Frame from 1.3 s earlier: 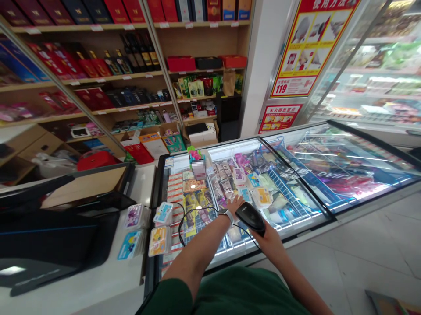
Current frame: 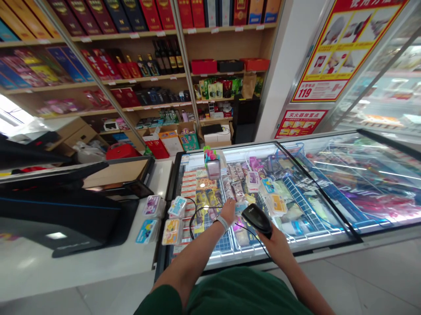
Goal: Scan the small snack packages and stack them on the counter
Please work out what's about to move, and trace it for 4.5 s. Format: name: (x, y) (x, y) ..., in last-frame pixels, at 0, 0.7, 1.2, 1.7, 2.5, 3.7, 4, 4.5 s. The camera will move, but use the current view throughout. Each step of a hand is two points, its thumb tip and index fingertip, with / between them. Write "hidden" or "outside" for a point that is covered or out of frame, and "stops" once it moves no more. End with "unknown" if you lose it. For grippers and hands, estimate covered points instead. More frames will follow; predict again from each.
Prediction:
black handheld barcode scanner: (257, 219) (255, 220) (254, 223) (254, 224) (250, 223) (246, 227) stops
small snack box with blue label: hidden (218, 211) (216, 217) (216, 219) (213, 207) stops
left hand: (237, 218)/(236, 203) (217, 219)/(214, 205) (214, 225)/(213, 210) (210, 229)/(213, 213) (210, 218)/(208, 205) stops
right hand: (259, 231)/(259, 222) (257, 233)/(258, 222) (257, 235)/(256, 226) (256, 237)/(256, 228) (254, 237)/(253, 226) (250, 241)/(247, 228) stops

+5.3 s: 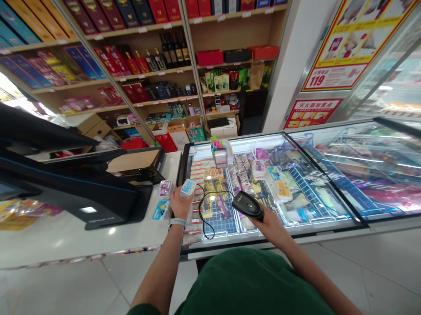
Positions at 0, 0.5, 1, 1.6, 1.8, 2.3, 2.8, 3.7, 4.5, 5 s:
black handheld barcode scanner: (247, 206) (247, 204) (248, 205) (252, 202) (253, 202) (259, 201) (268, 202) (280, 202) hidden hidden
left hand: (191, 194)/(183, 188) (191, 196)/(182, 190) (191, 195)/(179, 188) (192, 193)/(182, 185) (194, 192)/(185, 183) (209, 190)/(203, 179) (229, 192)/(227, 180) (258, 174)/(260, 164) (256, 170)/(260, 166) (258, 167)/(260, 165)
right hand: (252, 217)/(248, 206) (252, 216)/(249, 207) (253, 216)/(250, 206) (255, 212)/(254, 206) (256, 212)/(256, 205) (261, 211)/(262, 205) (269, 212)/(268, 206) (281, 217)/(278, 204) unknown

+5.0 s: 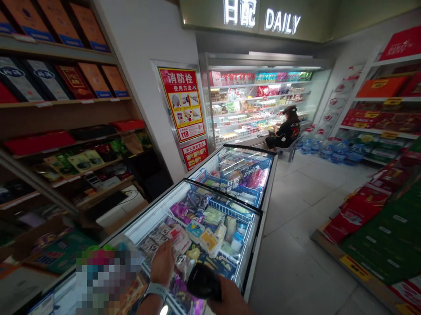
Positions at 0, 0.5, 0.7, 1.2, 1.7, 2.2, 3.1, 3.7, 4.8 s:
black handheld barcode scanner: hidden (199, 290) (196, 295) (191, 289) (184, 302) outside (183, 312) outside outside
small snack box with purple label: (174, 242) (151, 289) outside outside outside outside outside outside outside
left hand: (171, 247)/(173, 240) (144, 302)/(144, 303) outside outside outside outside/(178, 312) outside outside outside

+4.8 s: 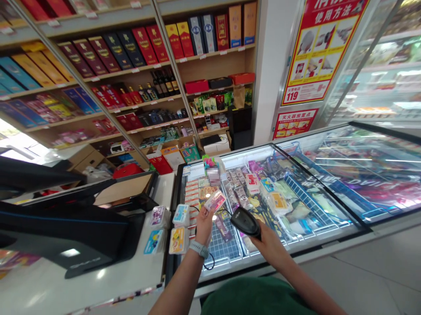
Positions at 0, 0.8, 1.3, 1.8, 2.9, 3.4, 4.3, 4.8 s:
black handheld barcode scanner: (245, 222) (243, 225) (244, 224) (244, 222) (247, 220) (250, 220) (266, 220) (266, 220)
small snack box with purple label: (214, 202) (195, 213) (152, 239) (153, 240) (156, 236) (153, 240) stops
left hand: (215, 208)/(213, 200) (195, 219)/(191, 214) (153, 243)/(143, 242) (157, 245)/(144, 247) (163, 236)/(149, 230) (179, 227)/(172, 218) (214, 203)/(209, 194) (223, 203)/(219, 194)
right hand: (253, 235)/(250, 227) (248, 236)/(246, 229) (248, 235)/(247, 227) (249, 233)/(247, 225) (252, 232)/(251, 226) (255, 231)/(253, 223) (265, 229)/(269, 227) (265, 228)/(269, 226)

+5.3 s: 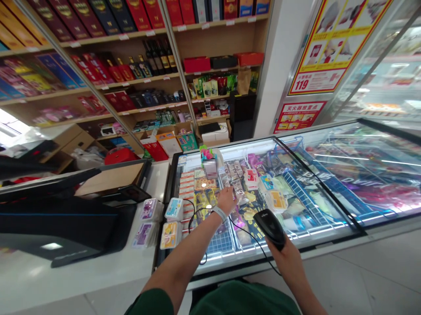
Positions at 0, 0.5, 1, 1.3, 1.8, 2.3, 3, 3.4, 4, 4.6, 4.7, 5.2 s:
black handheld barcode scanner: (270, 227) (269, 228) (270, 229) (271, 231) (272, 233) (269, 232) (255, 220) (255, 218) (252, 217) (253, 218) stops
small snack box with red label: (251, 177) (251, 177) (251, 177) (251, 177) (251, 174) hidden hidden hidden hidden (135, 227) (39, 268) (130, 231)
left hand: (236, 199)/(233, 187) (254, 203)/(253, 185) (254, 196)/(257, 179) (253, 184)/(256, 174) (254, 183)/(254, 181) (243, 187)/(246, 182) (207, 228)/(212, 219) (204, 235)/(209, 223) unknown
right hand: (269, 237)/(272, 233) (270, 240)/(272, 232) (271, 242)/(272, 234) (270, 241)/(273, 236) (270, 243)/(274, 239) (268, 243)/(271, 237) (256, 232)/(258, 225) (255, 229)/(257, 221) (253, 228)/(255, 220) (254, 229)/(256, 221) (253, 229)/(255, 221) (251, 232)/(254, 221)

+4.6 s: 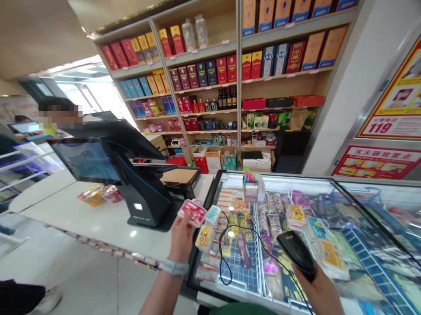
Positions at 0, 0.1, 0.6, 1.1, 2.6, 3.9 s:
black handheld barcode scanner: (296, 252) (294, 251) (293, 254) (293, 257) (279, 246) (272, 252)
small snack box with red label: (193, 213) (151, 211) (191, 214) (211, 223) (227, 246) (226, 230)
left hand: (191, 213)/(190, 212) (151, 207)/(151, 203) (197, 221)/(194, 208) (212, 228)/(212, 221) (227, 253)/(213, 230) (228, 236)/(223, 230)
right hand: (297, 263)/(299, 259) (296, 263)/(298, 258) (292, 266)/(296, 259) (292, 269)/(296, 262) (282, 261)/(284, 253) (279, 271)/(275, 258)

